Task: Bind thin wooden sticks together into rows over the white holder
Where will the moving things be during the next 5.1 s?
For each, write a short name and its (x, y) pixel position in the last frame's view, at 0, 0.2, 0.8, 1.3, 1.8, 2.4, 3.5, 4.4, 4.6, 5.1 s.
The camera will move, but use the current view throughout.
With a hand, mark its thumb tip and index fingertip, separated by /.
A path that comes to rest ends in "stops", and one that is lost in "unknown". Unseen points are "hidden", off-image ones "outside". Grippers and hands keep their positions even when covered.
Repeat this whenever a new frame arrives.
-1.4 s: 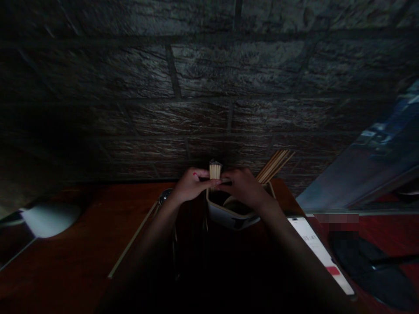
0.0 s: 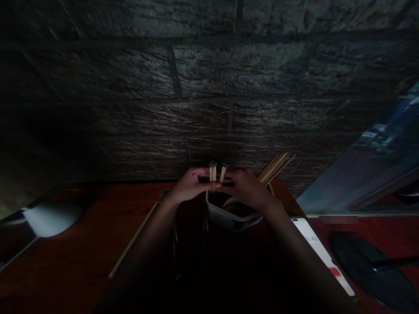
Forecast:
bundle of pale wooden sticks with dark tips: (216, 175) (215, 175) (215, 178) (215, 178) (219, 178) (227, 178) stops
left hand: (221, 186)/(224, 178) (221, 187)/(224, 177) (215, 182)/(215, 173) (216, 180)/(217, 177) (220, 177)/(222, 176) (228, 177)/(228, 174) stops
right hand: (218, 186)/(212, 180) (219, 188)/(212, 178) (226, 174)/(220, 175) (238, 173)/(232, 175) (240, 175)/(234, 178) (239, 176)/(232, 178) (237, 173)/(230, 175) (238, 175)/(233, 177) stops

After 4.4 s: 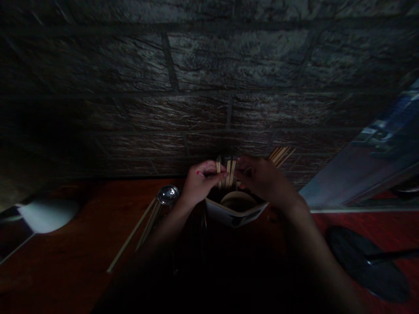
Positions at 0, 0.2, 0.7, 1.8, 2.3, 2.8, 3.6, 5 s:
left hand: (229, 174)/(225, 171) (229, 174)/(226, 171) (229, 174)/(226, 171) (222, 183)/(221, 166) (213, 177)/(214, 175) (222, 173)/(221, 171) (225, 174)/(223, 170) (225, 172)/(224, 167)
right hand: (237, 171)/(231, 172) (236, 174)/(231, 172) (235, 173)/(231, 172) (242, 172)/(238, 162) (244, 170)/(239, 164) (233, 176)/(229, 170) (233, 174)/(226, 175) (231, 173)/(226, 175)

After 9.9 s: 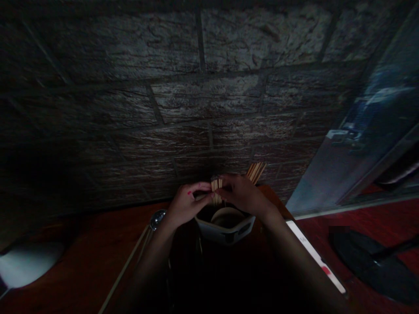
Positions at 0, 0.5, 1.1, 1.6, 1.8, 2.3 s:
right hand: (219, 190)/(216, 191) (219, 190)/(211, 184) (219, 190)/(213, 187) (223, 192)/(217, 194) (224, 191)/(217, 196) (224, 191)/(219, 197)

